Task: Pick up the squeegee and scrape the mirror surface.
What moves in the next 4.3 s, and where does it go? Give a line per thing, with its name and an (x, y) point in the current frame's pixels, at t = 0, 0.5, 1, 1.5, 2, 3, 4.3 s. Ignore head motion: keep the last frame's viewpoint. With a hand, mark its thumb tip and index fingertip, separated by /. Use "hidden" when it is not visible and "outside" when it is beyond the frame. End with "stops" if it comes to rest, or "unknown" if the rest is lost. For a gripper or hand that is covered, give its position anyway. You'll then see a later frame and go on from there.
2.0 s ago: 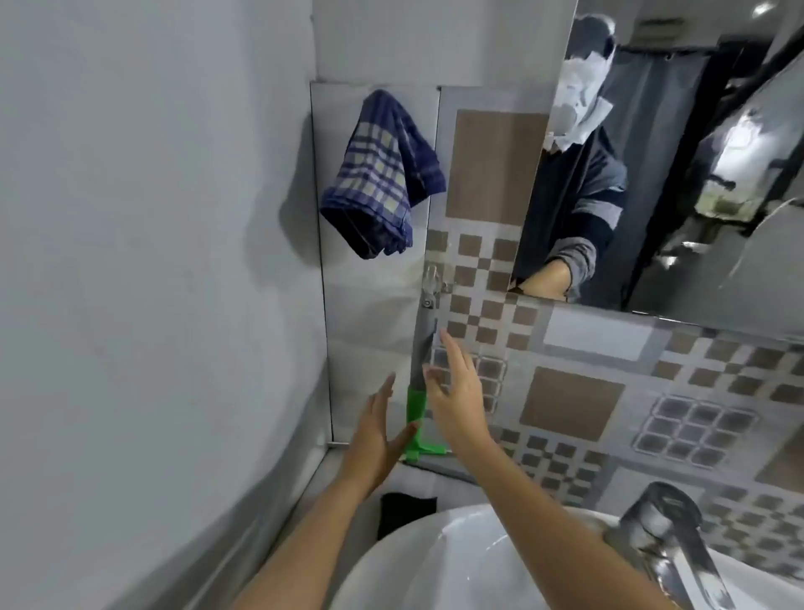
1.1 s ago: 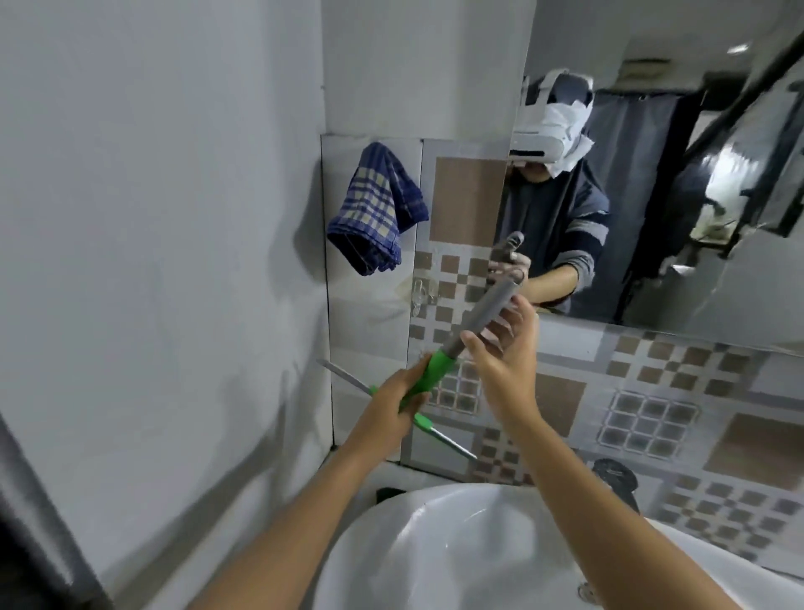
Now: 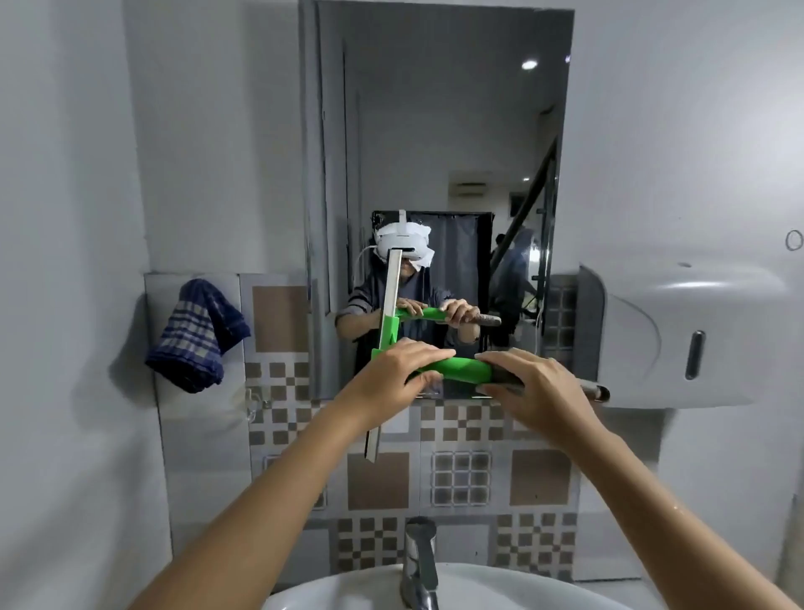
green and grey squeegee: (460, 369) (440, 202) (374, 105) (379, 86) (478, 84) (421, 132) (552, 170)
left hand: (439, 370)/(453, 342) (345, 230)/(324, 206) (350, 254)/(323, 223) (350, 258)/(324, 225) (351, 257)/(325, 227) (346, 267)/(320, 227) (359, 299)/(327, 266)
right hand: (479, 388)/(474, 353) (463, 211)/(456, 188) (397, 107)/(394, 94) (401, 85)/(400, 83) (503, 91)/(503, 93) (413, 145)/(416, 171) (571, 188)/(585, 185)

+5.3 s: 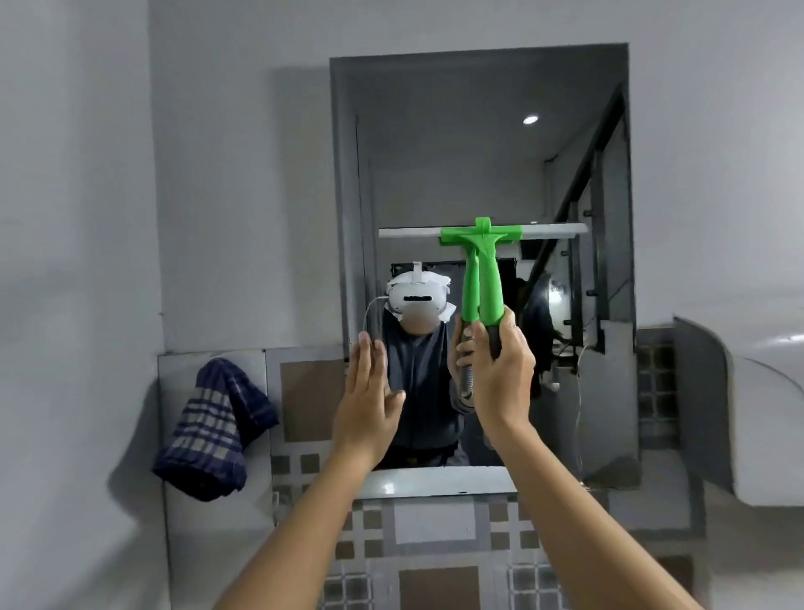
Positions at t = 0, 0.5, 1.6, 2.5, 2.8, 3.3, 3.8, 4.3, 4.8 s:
green and grey squeegee: (490, 287) (436, 294) (622, 297) (607, 373) (551, 393) (445, 399) (447, 403) (516, 380) (630, 391)
left hand: (403, 385)/(375, 336) (404, 418)/(373, 375) (409, 424)/(365, 383) (409, 430)/(371, 383) (405, 443)/(375, 390) (399, 465)/(371, 419) (412, 478)/(368, 450) (413, 473)/(366, 450) (411, 347)/(376, 316)
right hand: (476, 318)/(494, 304) (453, 330)/(465, 298) (661, 324)/(651, 299) (601, 409)/(603, 416) (534, 420)/(530, 445) (430, 432)/(436, 427) (467, 441)/(478, 402) (558, 407)/(546, 366) (671, 430)/(664, 390)

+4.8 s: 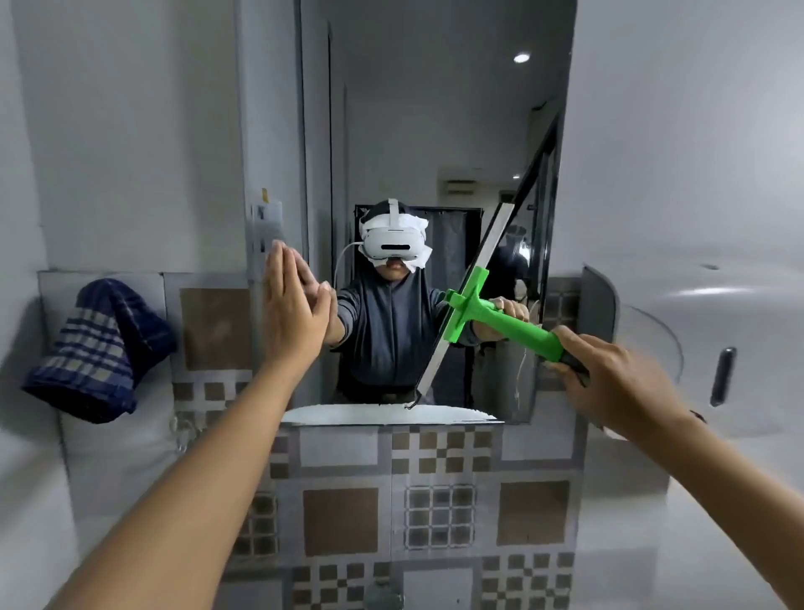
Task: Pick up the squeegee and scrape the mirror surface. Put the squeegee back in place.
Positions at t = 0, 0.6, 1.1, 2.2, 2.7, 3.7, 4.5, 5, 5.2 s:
green and grey squeegee: (524, 333) (486, 412) (383, 468) (368, 492) (332, 477) (41, 484) (104, 603) (118, 600) (131, 587)
left hand: (320, 280)/(283, 245) (318, 290)/(285, 246) (308, 318)/(289, 268) (306, 343)/(294, 305) (309, 459)/(324, 422) (92, 511)/(99, 472) outside/(125, 592) outside/(138, 583) outside/(153, 573)
right hand: (553, 371)/(555, 334) (485, 456)/(489, 443) (374, 500)/(365, 511) (379, 539)/(391, 533) (372, 489)/(365, 462) (129, 433)/(182, 369) (142, 577)/(181, 513) (150, 574)/(189, 516) (153, 566)/(187, 516)

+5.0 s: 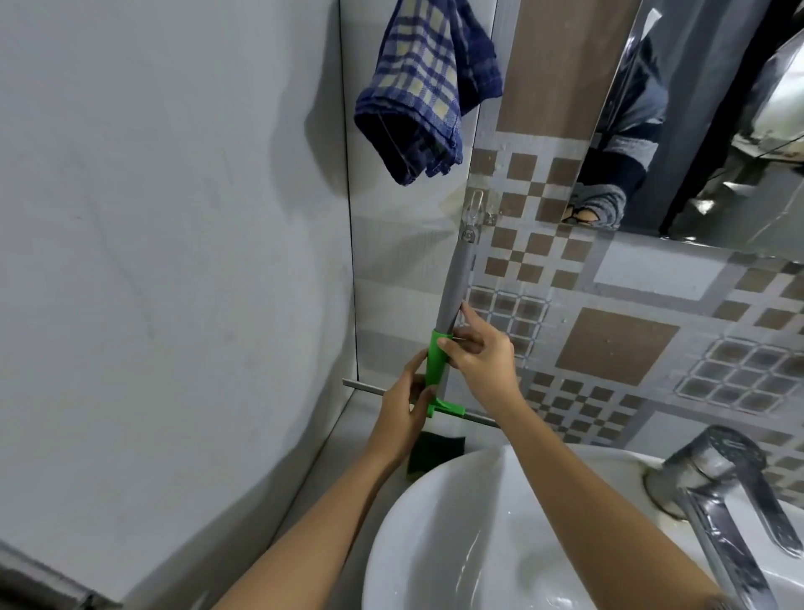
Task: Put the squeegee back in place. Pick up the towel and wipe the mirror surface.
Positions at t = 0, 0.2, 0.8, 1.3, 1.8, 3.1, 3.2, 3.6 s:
green and grey squeegee: (437, 357) (437, 350) (473, 387) stops
blue plaid towel: (425, 88) (425, 88) (425, 88) (436, 89) (466, 52) outside outside outside
left hand: (443, 380)/(433, 347) (442, 373)/(432, 341) (417, 286)/(406, 260) (444, 20)/outside outside outside outside outside
right hand: (440, 343)/(464, 302) (440, 337)/(459, 301) (466, 298)/(474, 275) (474, 19)/outside outside outside outside outside

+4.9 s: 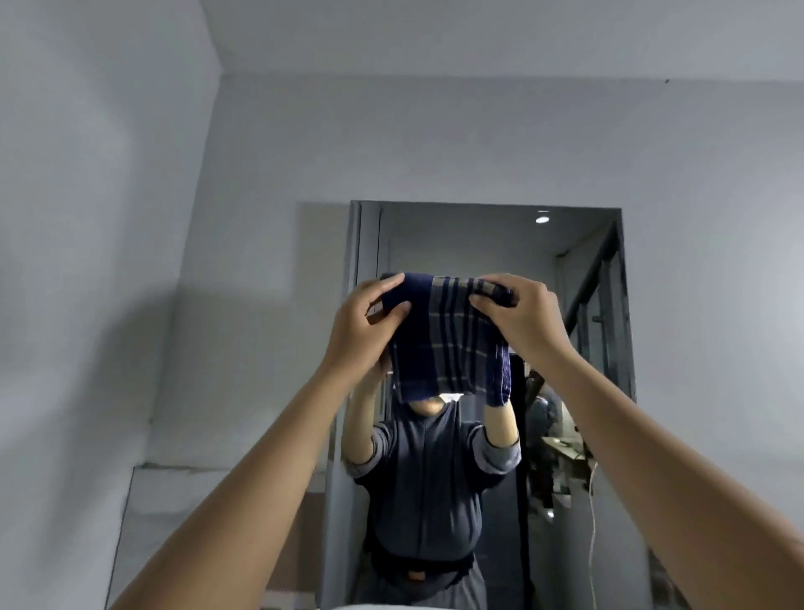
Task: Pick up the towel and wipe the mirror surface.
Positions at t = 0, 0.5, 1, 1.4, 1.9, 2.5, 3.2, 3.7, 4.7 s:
blue plaid towel: (448, 337) (444, 322) (425, 325) (440, 305) (440, 251) (503, 308) (583, 368) (502, 443) (428, 558)
left hand: (410, 303)/(407, 272) (424, 307)/(408, 258) (415, 306)/(406, 258) (390, 365)/(371, 319) (391, 381)/(368, 331) (392, 422)/(368, 372) (395, 478)/(364, 421) (378, 361)/(367, 316) (388, 424)/(375, 373)
right hand: (474, 294)/(471, 282) (460, 288)/(462, 272) (425, 293)/(441, 267) (403, 285)/(444, 249) (390, 259)/(411, 206) (454, 276)/(512, 256) (527, 366)/(552, 315) (458, 402)/(517, 383) (373, 543)/(422, 494)

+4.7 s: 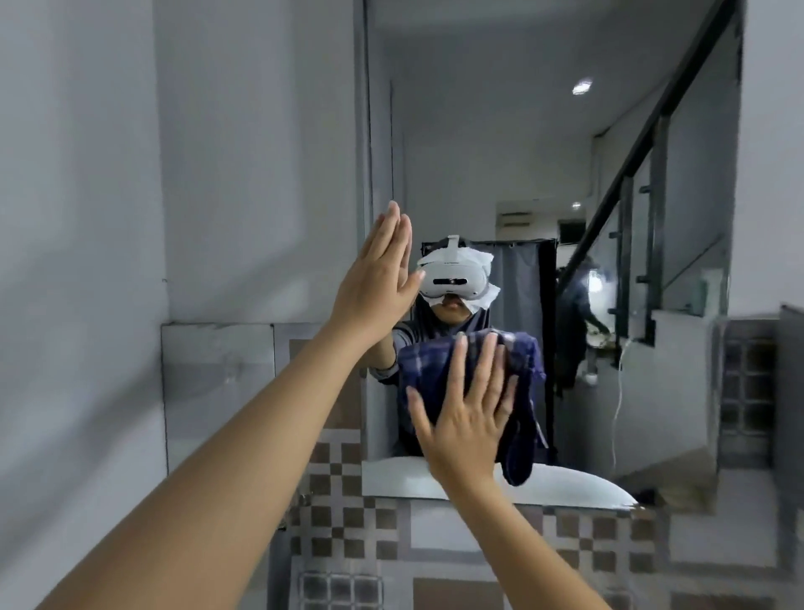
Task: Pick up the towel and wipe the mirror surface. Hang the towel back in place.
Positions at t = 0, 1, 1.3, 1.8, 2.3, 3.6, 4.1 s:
blue plaid towel: (475, 395) (456, 466) (395, 470) (386, 465) (252, 571) (215, 458) (218, 401)
left hand: (423, 263)/(404, 205) (396, 399)/(399, 384) (333, 415)/(328, 419) (328, 420)/(328, 413) (274, 441)/(290, 439) (181, 393)/(187, 389) (194, 336)/(203, 331)
right hand: (415, 384)/(464, 338) (404, 438)/(468, 419) (341, 448)/(400, 415) (347, 470)/(398, 424) (279, 495)/(288, 441) (240, 360)/(239, 355) (256, 343)/(254, 346)

